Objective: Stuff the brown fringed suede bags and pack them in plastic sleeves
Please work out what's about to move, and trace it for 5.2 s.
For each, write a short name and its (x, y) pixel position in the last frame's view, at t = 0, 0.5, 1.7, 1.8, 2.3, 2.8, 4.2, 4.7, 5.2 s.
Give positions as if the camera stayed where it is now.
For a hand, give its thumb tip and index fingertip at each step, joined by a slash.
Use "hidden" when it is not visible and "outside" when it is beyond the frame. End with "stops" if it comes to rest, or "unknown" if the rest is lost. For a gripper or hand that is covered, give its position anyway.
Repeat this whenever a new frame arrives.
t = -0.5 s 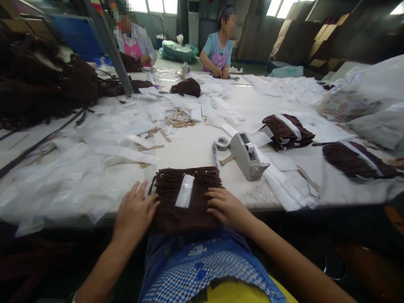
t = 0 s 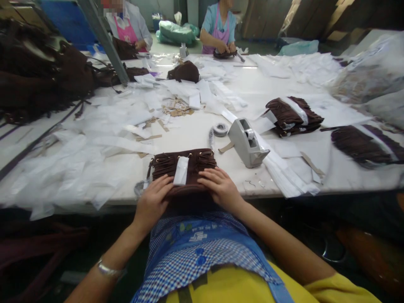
brown fringed suede bag: (184, 178) (184, 170) (186, 169) (186, 169) (184, 168) (183, 166) (175, 154) (176, 158) (178, 161)
left hand: (169, 195)/(178, 185) (166, 191)/(156, 180) (171, 190)/(165, 171) (180, 185)/(178, 168) (181, 179)/(185, 177) (178, 192)/(189, 185) (175, 178)/(181, 170) (164, 163)/(170, 155) (176, 180)/(182, 172)
right hand: (208, 187)/(197, 181) (212, 182)/(216, 170) (214, 184)/(218, 177) (210, 185)/(211, 172) (204, 175)/(200, 174) (215, 193)/(204, 188) (177, 192)/(175, 174) (185, 178)/(188, 172) (185, 175)/(185, 182)

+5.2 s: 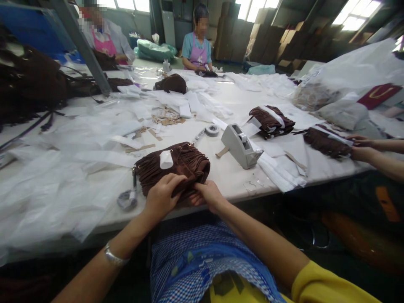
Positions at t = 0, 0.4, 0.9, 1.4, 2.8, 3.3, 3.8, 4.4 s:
brown fringed suede bag: (173, 170) (181, 177) stops
white folded foam pad: hidden hidden hidden hidden hidden (192, 99) (192, 117) (191, 185)
left hand: (180, 189)/(186, 179) (182, 212)/(196, 197) (190, 204)/(193, 194) (187, 215)/(193, 200) unknown
right hand: (189, 183)/(190, 190) (210, 205)/(206, 202) (212, 195)/(203, 191) (218, 187)/(207, 180) (218, 110)/(216, 110) (179, 116)/(182, 107) (207, 105)/(204, 95) (209, 188)/(200, 176)

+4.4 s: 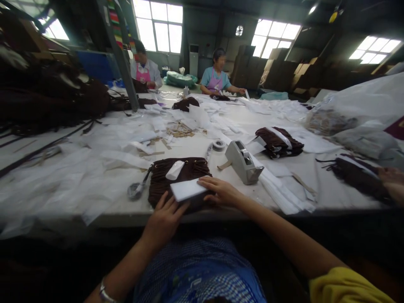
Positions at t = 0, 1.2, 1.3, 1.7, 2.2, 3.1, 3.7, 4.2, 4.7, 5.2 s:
brown fringed suede bag: (181, 182) (181, 180) (181, 180) (181, 182) (181, 181) (181, 181) (186, 192) (183, 188) (183, 188) (187, 187)
white folded foam pad: (189, 190) (182, 208) (187, 207) hidden hidden hidden hidden hidden hidden hidden
coiled strap wrapped in plastic: (218, 146) (218, 146) (218, 146) (218, 146) (218, 146) (218, 146) (218, 146) (218, 146) (213, 141) (207, 139)
left hand: (178, 211)/(191, 202) (180, 214)/(189, 196) (180, 213)/(189, 199) (179, 216)/(189, 205) (179, 212)/(190, 204) (178, 213)/(190, 203) (184, 223)/(196, 220) unknown
right hand: (205, 195)/(198, 182) (195, 208)/(189, 204) (198, 211)/(191, 207) (202, 209)/(193, 202) (202, 207)/(195, 202) (245, 155)/(242, 150) (200, 215)/(192, 211) (211, 151)/(210, 155) (214, 143)/(218, 140) (210, 139)/(212, 138)

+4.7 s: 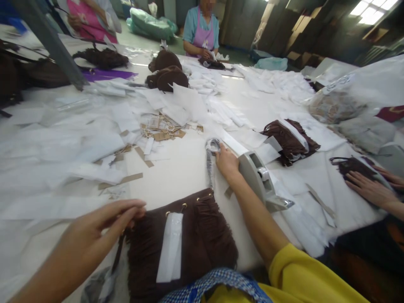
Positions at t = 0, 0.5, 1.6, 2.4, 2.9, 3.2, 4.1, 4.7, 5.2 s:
brown fringed suede bag: (180, 248) (186, 246) (182, 243) (186, 242) (188, 242) (190, 242) (183, 238) (181, 241) (183, 243)
coiled strap wrapped in plastic: (214, 146) (205, 143) (187, 224) hidden hidden hidden hidden hidden hidden
right hand: (216, 152)/(221, 145) (209, 144)/(212, 142) (185, 214)/(174, 228) unknown

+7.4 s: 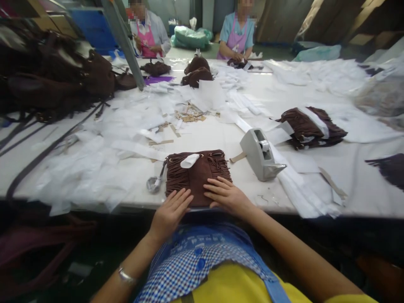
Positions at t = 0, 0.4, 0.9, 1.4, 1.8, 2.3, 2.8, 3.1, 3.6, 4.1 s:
brown fringed suede bag: (198, 178) (197, 175) (195, 175) (197, 170) (196, 166) (196, 165) (190, 167) stops
white folded foam pad: (199, 209) (202, 203) (205, 200) (208, 198) (210, 193) (204, 193) (211, 191) stops
long white paper strip: hidden hidden hidden hidden hidden hidden (289, 172) (293, 177) (292, 169) (227, 169)
left hand: (188, 210)/(195, 197) (190, 204)/(197, 197) (201, 206)/(205, 190) (196, 199)/(205, 192) (202, 195)/(204, 190) (198, 195)/(202, 191) (199, 198)/(203, 188) (198, 198)/(203, 188) (200, 191)/(201, 182) (198, 191)/(209, 183)
right hand: (210, 207)/(202, 195) (212, 200)/(206, 195) (208, 192)/(203, 180) (219, 201)/(213, 194) (219, 193)/(216, 189) (216, 194)/(207, 190) (300, 175)/(303, 171) (299, 173)/(300, 177) (287, 152)/(287, 151) (205, 191)/(202, 178)

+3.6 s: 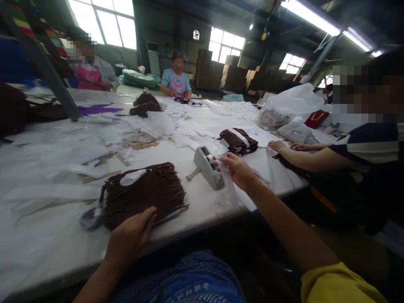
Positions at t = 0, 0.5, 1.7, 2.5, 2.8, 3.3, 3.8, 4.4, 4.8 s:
brown fringed suede bag: (144, 195) (144, 195) (145, 199) (150, 199) (153, 198) (151, 196) (146, 195) (145, 190) (147, 189)
white folded foam pad: (170, 216) (170, 216) (170, 216) (170, 216) (168, 216) (165, 215) (162, 214) (165, 207) (165, 207)
long white paper strip: (226, 171) (179, 186) (142, 193) (147, 187) (148, 184) (141, 185) (135, 186) (141, 185) (144, 184)
left hand: (155, 218)/(156, 209) (153, 221)/(163, 205) (140, 218)/(145, 217) (144, 222)/(157, 199) (144, 221)/(157, 203) (141, 224)/(155, 206) (134, 224)/(142, 201) (146, 215)/(155, 196) (140, 219)/(156, 198)
right hand: (219, 158)/(220, 158) (157, 216)/(154, 203) (126, 175)/(129, 177) (142, 171)/(148, 169) (150, 169)/(153, 170) unknown

